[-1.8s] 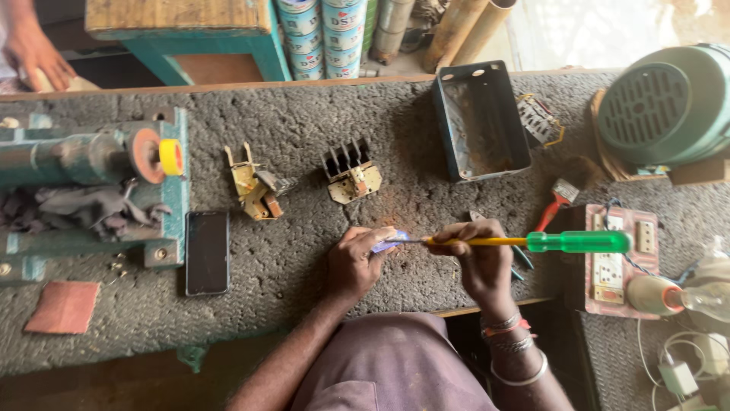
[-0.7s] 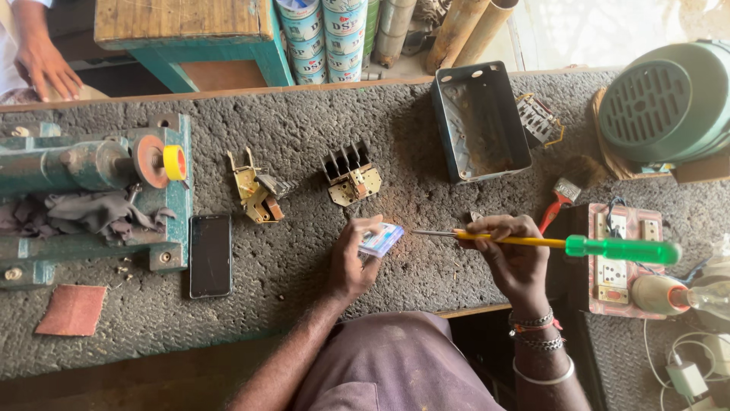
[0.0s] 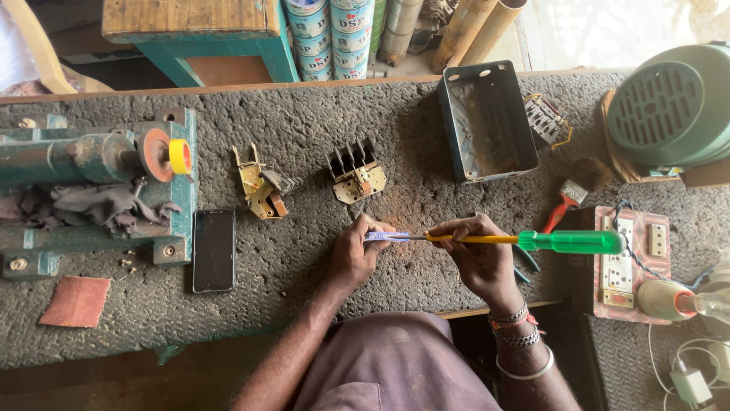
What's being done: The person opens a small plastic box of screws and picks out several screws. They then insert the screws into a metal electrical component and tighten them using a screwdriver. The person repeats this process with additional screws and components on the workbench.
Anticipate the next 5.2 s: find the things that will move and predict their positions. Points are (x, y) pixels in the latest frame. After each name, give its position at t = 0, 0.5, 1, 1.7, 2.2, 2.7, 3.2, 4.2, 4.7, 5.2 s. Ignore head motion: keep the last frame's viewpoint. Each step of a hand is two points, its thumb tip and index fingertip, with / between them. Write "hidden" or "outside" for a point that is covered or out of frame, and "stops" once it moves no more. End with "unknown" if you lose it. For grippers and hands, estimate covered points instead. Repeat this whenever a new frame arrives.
green-handled screwdriver with yellow shaft: (504, 240) (493, 224) (517, 221) (537, 209) (473, 185) (484, 208) (527, 187) (550, 224) stops
small blue translucent plastic box: (386, 236) (390, 239) (391, 235) (394, 231) (392, 236) (399, 238) (396, 238) (419, 221) (447, 224) (443, 224)
left hand: (388, 232)/(381, 232) (389, 232)/(383, 234) (380, 229)/(381, 231) (392, 232)/(395, 229) (391, 240)/(391, 233) (398, 238)/(401, 235) (393, 237)/(395, 229) (410, 244)/(407, 195) (433, 248)/(440, 203) (437, 246)/(449, 203)
right hand: (446, 239)/(458, 236) (437, 233)/(448, 227) (487, 235)/(493, 238) (485, 226)/(482, 212) (464, 201)/(431, 209) (462, 219)/(450, 232) (523, 204)/(520, 204) (433, 249)/(435, 207) (469, 233)/(476, 209) (466, 237)/(465, 217)

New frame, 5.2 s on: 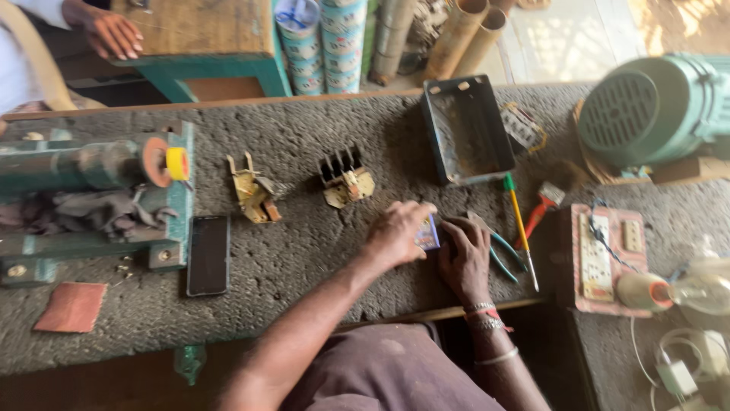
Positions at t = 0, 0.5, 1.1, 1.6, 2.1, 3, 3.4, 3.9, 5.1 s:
small blue translucent plastic box: (425, 232) (409, 236) (422, 227) (421, 220) (424, 222) (426, 230) (437, 224) (421, 238) (419, 221)
black finned contact block with brass plate: (346, 179) (346, 179) (346, 179) (348, 172) (353, 203) (349, 194) stops
bunch of small screws and copper contacts: hidden (424, 232) (440, 227) (439, 220) (444, 220) (436, 230) (444, 224) (431, 239) hidden
left hand: (420, 254)/(430, 212) (394, 262)/(376, 219) (407, 253)/(394, 218) (320, 177)/(320, 144) (333, 189)/(349, 173) (418, 264)/(415, 215) (414, 244)/(414, 211) (398, 240)/(405, 234) (399, 210)/(397, 204)
right hand: (447, 243)/(444, 224) (436, 257)/(452, 206) (447, 249)/(458, 195) (445, 240)/(454, 191) (448, 245)/(454, 198) (440, 254)/(459, 200) (446, 246)/(482, 193) (437, 261)/(442, 230) (429, 228)/(435, 198)

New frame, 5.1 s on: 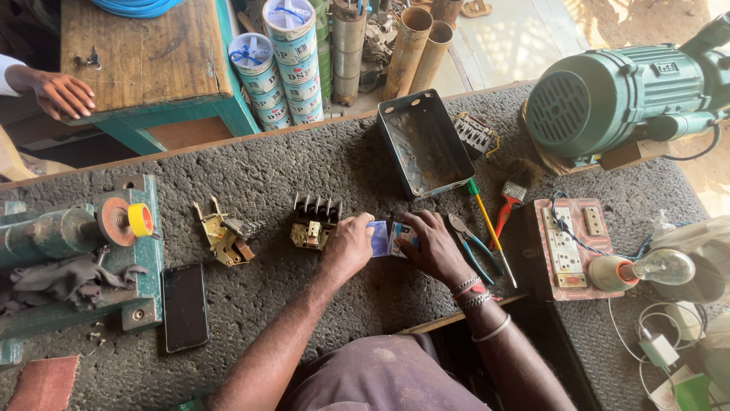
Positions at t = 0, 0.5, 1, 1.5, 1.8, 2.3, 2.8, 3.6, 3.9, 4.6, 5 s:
small blue translucent plastic box: (390, 239) (392, 236) (400, 228) (422, 222) (422, 220) (388, 224) (391, 217) (425, 227) (425, 228) (399, 229) (443, 224)
left hand: (370, 231)/(368, 225) (365, 224)/(366, 212) (377, 213)/(371, 185) (383, 194)/(388, 200) (380, 197)/(383, 195) (368, 201)/(397, 203) (384, 218)/(397, 213) (393, 219)/(395, 211) (376, 209)/(398, 203) (366, 227)/(395, 230) (382, 250)/(393, 245)
right hand: (399, 244)/(401, 214) (400, 261)/(406, 216) (407, 254)/(417, 209) (455, 209)/(414, 222) (443, 209)/(415, 219) (388, 251)/(399, 216) (419, 228)/(413, 208) (458, 213)/(424, 224) (457, 217)/(427, 227) (409, 255)/(412, 233) (469, 224)/(455, 217)

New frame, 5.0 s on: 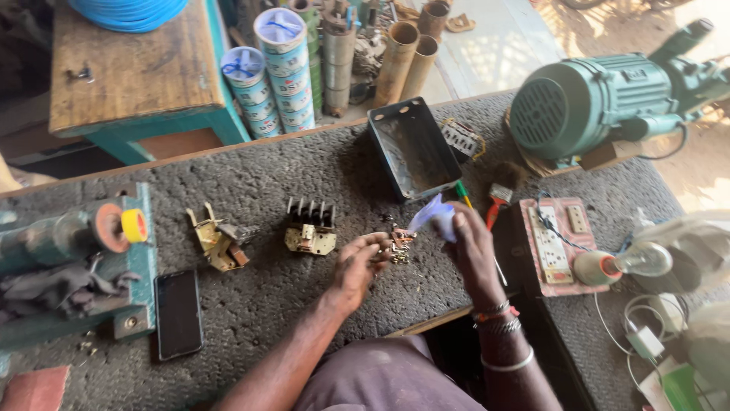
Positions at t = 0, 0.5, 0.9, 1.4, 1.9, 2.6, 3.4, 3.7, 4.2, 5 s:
small blue translucent plastic box: (435, 217) (498, 180) (486, 174) stops
black finned contact block with brass plate: (310, 228) (310, 228) (310, 228) (310, 228) (310, 217) (316, 241) (315, 242) (317, 241) (337, 248) (333, 236)
small metal screw: hidden hidden hidden hidden hidden hidden hidden hidden (379, 238) (355, 242)
left hand: (376, 243)/(387, 238) (374, 251)/(375, 243) (370, 229)/(372, 224) (329, 228)/(327, 226) (311, 232)/(300, 220) (315, 261)/(303, 264) (318, 261)/(306, 248) (319, 260)/(307, 247) (353, 267)/(335, 253) (346, 263)/(325, 208)
right hand: (460, 215)/(446, 209) (558, 139)/(531, 168) (432, 239)/(431, 233) (417, 239)/(414, 229) (399, 216)/(396, 203) (393, 252)/(394, 236) (386, 250)/(380, 243) (382, 252)/(383, 246) (399, 235)/(387, 233) (363, 251)/(360, 242)

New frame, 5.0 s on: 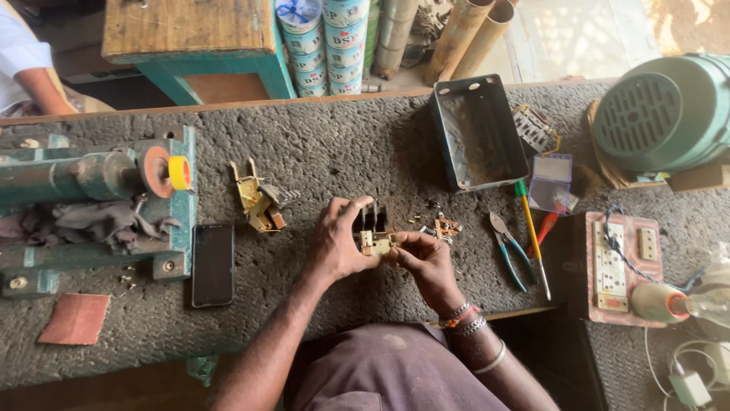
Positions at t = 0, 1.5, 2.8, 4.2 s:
left hand: (378, 259)/(364, 198) (399, 264)/(362, 203) stops
right hand: (398, 251)/(396, 240) (385, 223)/(412, 210) stops

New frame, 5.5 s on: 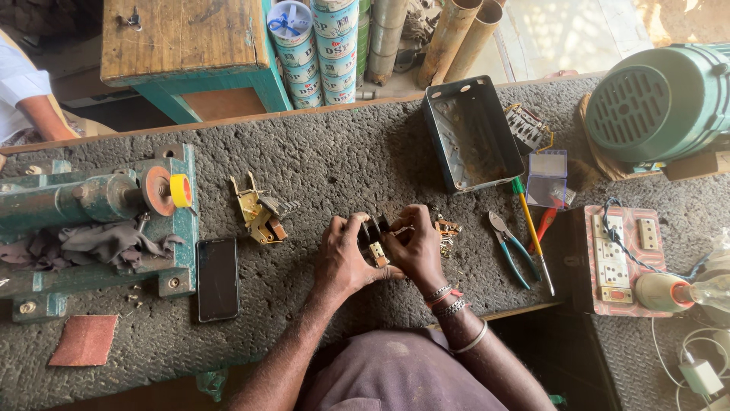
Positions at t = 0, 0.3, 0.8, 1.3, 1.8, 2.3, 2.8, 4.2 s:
black finned contact block with brass plate: (373, 240) (375, 242) (371, 251) (356, 247) (367, 249) (364, 255) (339, 283) (357, 258)
left hand: (403, 277)/(364, 217) (399, 279)/(366, 218) (362, 291)/(383, 217) (403, 285)/(353, 244) (402, 266)/(346, 240) (381, 272)/(356, 254) (346, 297)/(340, 286) (361, 271)/(360, 262)
right hand: (388, 233)/(403, 215) (385, 231)/(391, 217) (393, 247)/(386, 226) (390, 257)/(387, 236) (400, 265)/(399, 246) (391, 280)/(388, 264) (374, 343)/(361, 332) (431, 278)/(429, 272)

